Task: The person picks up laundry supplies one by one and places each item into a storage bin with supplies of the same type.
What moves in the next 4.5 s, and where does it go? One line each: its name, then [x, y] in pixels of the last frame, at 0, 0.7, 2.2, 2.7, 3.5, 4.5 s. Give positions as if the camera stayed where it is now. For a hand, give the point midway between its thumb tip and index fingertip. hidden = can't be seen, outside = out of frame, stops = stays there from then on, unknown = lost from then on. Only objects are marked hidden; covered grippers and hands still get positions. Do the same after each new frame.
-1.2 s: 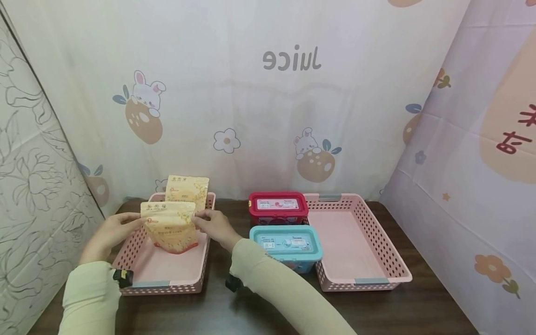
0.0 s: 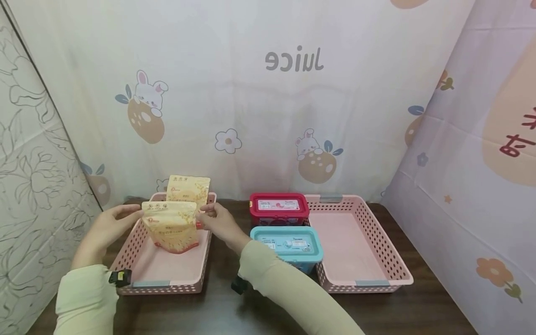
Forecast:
left hand: [146, 209] [151, 206] [208, 219] [225, 227] [253, 235] [263, 236]
right hand: [205, 213] [211, 213] [243, 224] [259, 227] [292, 233] [326, 236]

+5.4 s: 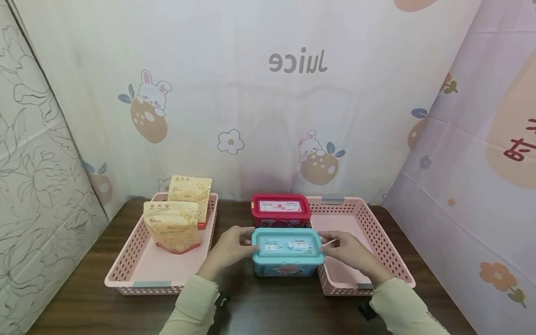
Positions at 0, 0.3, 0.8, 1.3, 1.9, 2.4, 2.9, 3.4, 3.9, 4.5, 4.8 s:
light blue laundry pod box: [288, 251] [287, 251] [280, 252] [272, 253] [269, 253] [269, 254] [269, 253] [269, 253] [268, 253] [270, 250] [270, 247]
left hand: [265, 240] [264, 240] [257, 241] [249, 242] [246, 243] [247, 243] [247, 244] [245, 245] [244, 245] [243, 239] [242, 235]
right hand: [327, 243] [326, 243] [319, 244] [312, 244] [309, 244] [309, 243] [308, 244] [308, 244] [308, 244] [311, 240] [312, 238]

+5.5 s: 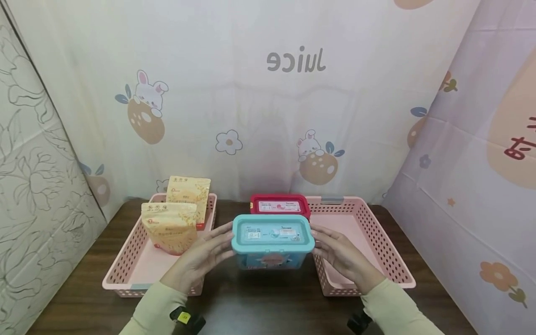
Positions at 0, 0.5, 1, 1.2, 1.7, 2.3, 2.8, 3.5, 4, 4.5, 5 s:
light blue laundry pod box: [272, 241] [277, 238] [288, 234] [294, 232] [314, 227] [340, 222] [358, 220] [358, 218] [356, 215] [352, 211] [349, 210]
left hand: [241, 229] [243, 225] [255, 221] [261, 220] [281, 214] [309, 207] [328, 205] [333, 204] [332, 201] [329, 199] [328, 199]
right hand: [318, 230] [322, 226] [332, 224] [339, 223] [361, 221] [387, 218] unknown

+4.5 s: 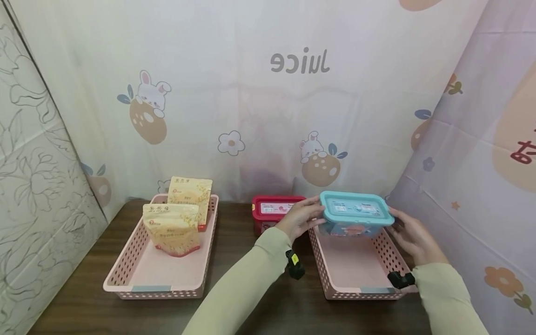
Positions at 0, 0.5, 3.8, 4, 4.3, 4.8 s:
light blue laundry pod box: [355, 214] [352, 213] [345, 221] [345, 222] [344, 222] [349, 220]
left hand: [332, 202] [330, 201] [337, 205] [338, 205] [337, 204] [317, 199]

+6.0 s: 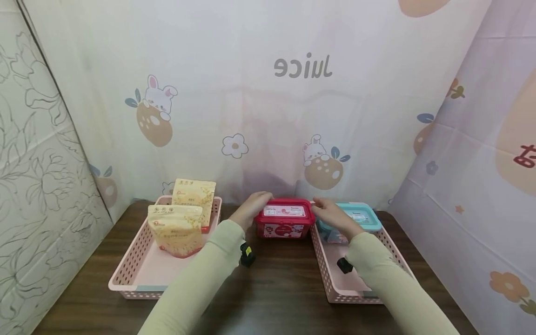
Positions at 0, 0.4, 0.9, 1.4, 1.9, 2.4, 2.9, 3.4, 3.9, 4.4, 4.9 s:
red laundry pod box: [284, 218] [284, 218] [284, 217] [284, 217] [277, 218] [270, 218] [270, 218] [270, 219] [271, 227] [270, 241] [269, 253]
left hand: [279, 196] [272, 199] [270, 207] [268, 207] [263, 208] [256, 209] [254, 207] [254, 210] [253, 220] [251, 233] [247, 245]
right hand: [321, 203] [314, 211] [318, 212] [319, 212] [313, 212] [305, 212] [304, 208] [303, 209] [304, 218] [305, 232] [307, 244]

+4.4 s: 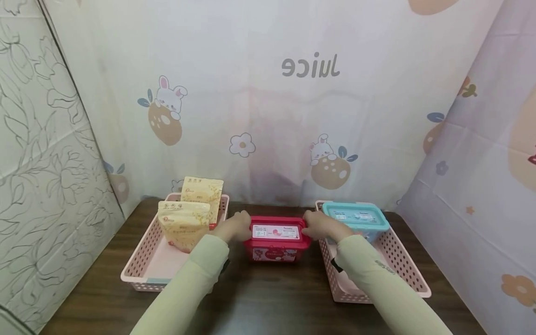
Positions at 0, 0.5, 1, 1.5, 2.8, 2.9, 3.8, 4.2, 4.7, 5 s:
red laundry pod box: [276, 238] [275, 251] [275, 254] [275, 254] [275, 254] [275, 254] [275, 254] [276, 252] [277, 246] [279, 243]
left hand: [257, 231] [253, 242] [253, 244] [253, 243] [251, 244] [251, 244] [251, 245] [252, 243] [251, 234] [251, 229]
right hand: [312, 230] [313, 242] [313, 246] [314, 245] [315, 247] [315, 247] [315, 247] [316, 246] [319, 237] [323, 233]

